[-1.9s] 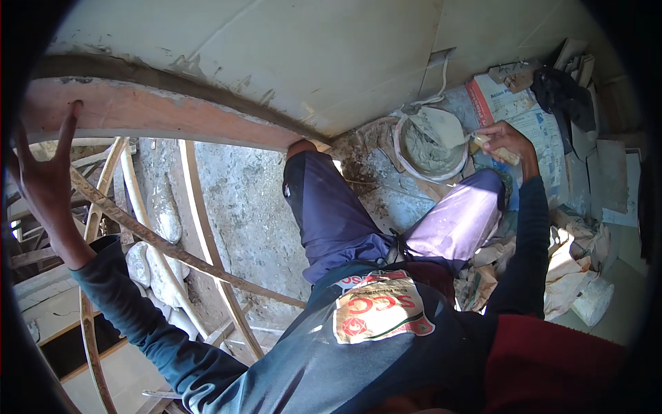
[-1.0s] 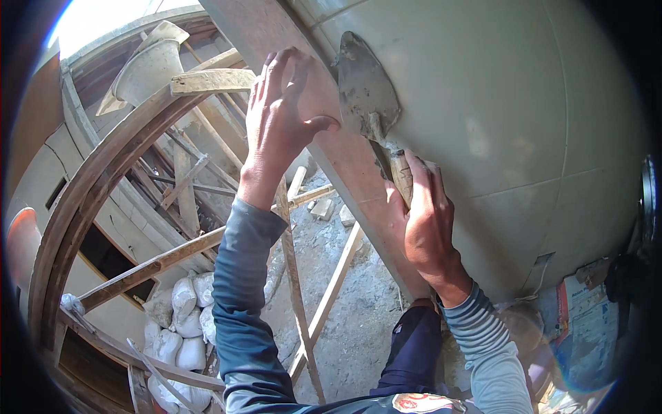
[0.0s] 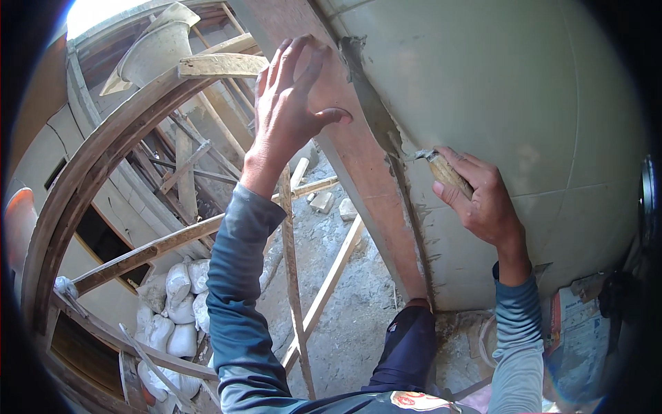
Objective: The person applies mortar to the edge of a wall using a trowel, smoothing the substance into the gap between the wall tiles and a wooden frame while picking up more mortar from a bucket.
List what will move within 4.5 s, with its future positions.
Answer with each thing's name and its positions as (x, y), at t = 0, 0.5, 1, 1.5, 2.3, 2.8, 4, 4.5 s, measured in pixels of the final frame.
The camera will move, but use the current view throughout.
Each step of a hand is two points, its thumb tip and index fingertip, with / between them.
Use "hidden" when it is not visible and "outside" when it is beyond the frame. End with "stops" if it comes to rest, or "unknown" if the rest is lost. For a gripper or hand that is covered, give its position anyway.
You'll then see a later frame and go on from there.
pointed metal trowel with wooden handle: (387, 130) (398, 106) (401, 110) (407, 138) (399, 108) (408, 127) (397, 166) (411, 222)
left hand: (344, 114)/(329, 45) (346, 113)/(329, 44) (345, 113)/(329, 44) (348, 111)/(334, 42) (345, 109)/(324, 45) (348, 111)/(325, 42) (344, 118)/(321, 45) (336, 117)/(309, 41)
right hand: (440, 180)/(443, 146) (450, 153)/(446, 125) (451, 156)/(443, 129) (452, 185)/(446, 157) (451, 152)/(439, 126) (456, 170)/(445, 144) (446, 209)/(449, 178) (449, 261)/(451, 234)

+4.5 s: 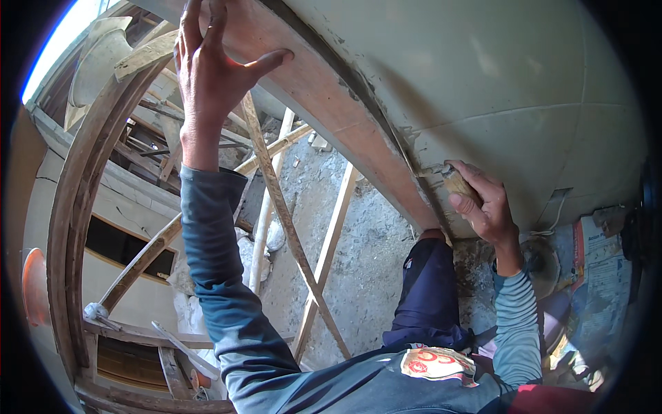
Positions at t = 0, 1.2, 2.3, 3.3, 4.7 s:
pointed metal trowel with wooden handle: (398, 150) (414, 163) (422, 133) outside (323, 25)
left hand: (278, 53)/outside (277, 52)/outside (287, 53)/outside (259, 19)/outside (268, 14)/outside
right hand: (451, 191)/(450, 158) (456, 189)/(452, 167) (468, 162)/(453, 143) (375, 2)/outside (389, 44)/(385, 24)

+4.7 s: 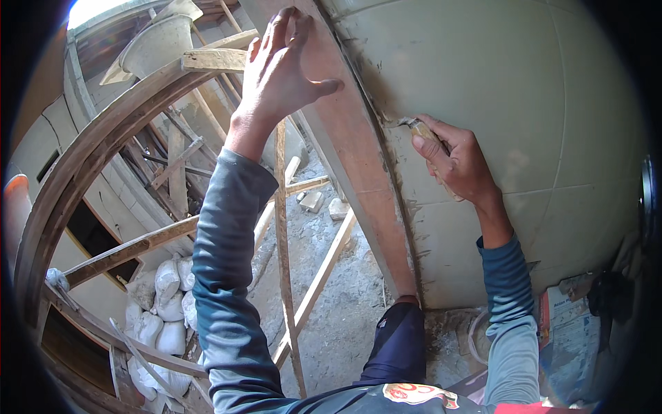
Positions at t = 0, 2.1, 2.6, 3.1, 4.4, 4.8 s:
pointed metal trowel with wooden handle: (376, 106) (502, 334) (501, 322) (520, 286) (436, 193) (391, 182)
right hand: (422, 135)/(419, 117) (505, 335)/(507, 339) (506, 332)/(502, 340) (528, 327)/(514, 315) (444, 238)/(447, 219) (405, 236)/(418, 214)

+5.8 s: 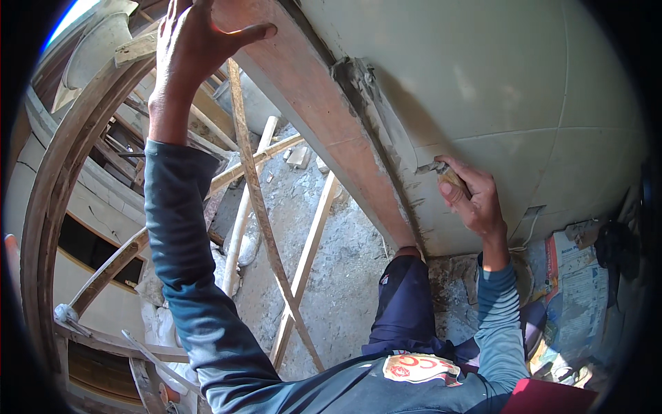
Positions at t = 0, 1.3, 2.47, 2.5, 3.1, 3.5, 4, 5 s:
pointed metal trowel with wooden handle: (401, 145) (397, 151) (395, 154) (395, 154) (399, 113) (409, 142) (413, 164) outside
right hand: (441, 184)/(439, 162) (436, 173)/(432, 154) (435, 165)/(423, 148) (436, 165)/(423, 148) (439, 146)/(427, 129) (440, 168)/(428, 152) (446, 186)/(432, 170) outside

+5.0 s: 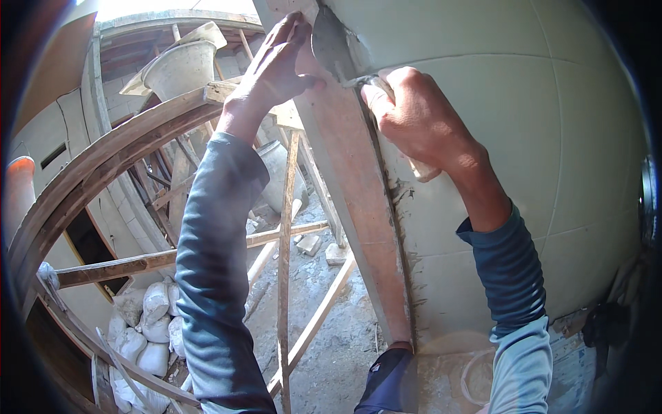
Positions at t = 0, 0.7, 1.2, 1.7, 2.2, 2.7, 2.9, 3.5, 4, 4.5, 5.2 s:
pointed metal trowel with wooden handle: (336, 58) (386, 93) (368, 121) (376, 112) (385, 132) (394, 141) (378, 149) (363, 122) (369, 128) (379, 157) (382, 108)
left hand: (320, 76)/(308, 16) (331, 80)/(308, 18) (320, 78)/(304, 20) (324, 81)/(295, 21) (327, 81)/(295, 18) (331, 80)/(300, 16) (328, 73)/(304, 24) (310, 81)/(290, 40) (319, 73)/(301, 30) (335, 89)/(325, 59) (330, 88)/(315, 36)
right hand: (378, 92)/(388, 101) (433, 122)/(417, 126) (412, 144)/(415, 156) (430, 134)/(428, 156) (433, 156)/(424, 171) (438, 167)/(433, 185) (424, 175)/(417, 182) (408, 152)/(411, 157) (414, 154)/(414, 165) (423, 181)/(413, 172) (423, 140)/(415, 140)

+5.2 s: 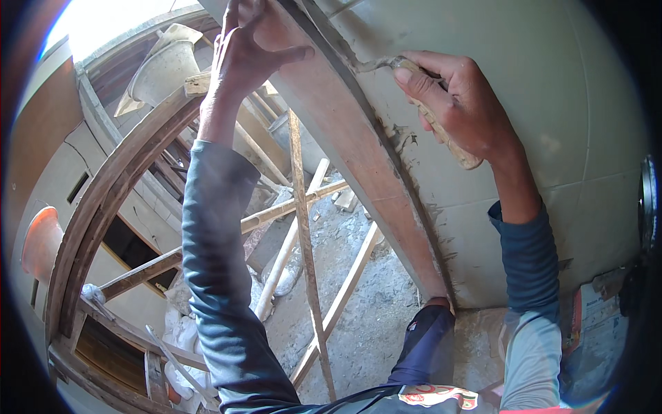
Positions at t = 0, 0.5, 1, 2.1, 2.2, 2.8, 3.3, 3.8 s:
pointed metal trowel with wooden handle: (343, 52) (371, 94) (386, 125) (388, 168) (388, 185) (416, 224) (425, 233) (435, 248)
left hand: (297, 47)/(264, 3) (298, 49)/(263, 4) (297, 43)/(273, 8) (286, 45)/(269, 8) (285, 45)/(265, 8) (267, 43)/(249, 4) (216, 31)/(266, 30) (228, 38)/(266, 32)
right hand: (399, 77)/(397, 78) (423, 121)/(412, 104) (435, 156)/(425, 135) (438, 206)/(438, 181) (440, 219)/(439, 193) (452, 253)/(449, 233) (458, 262)/(455, 242) (467, 275)/(463, 261)

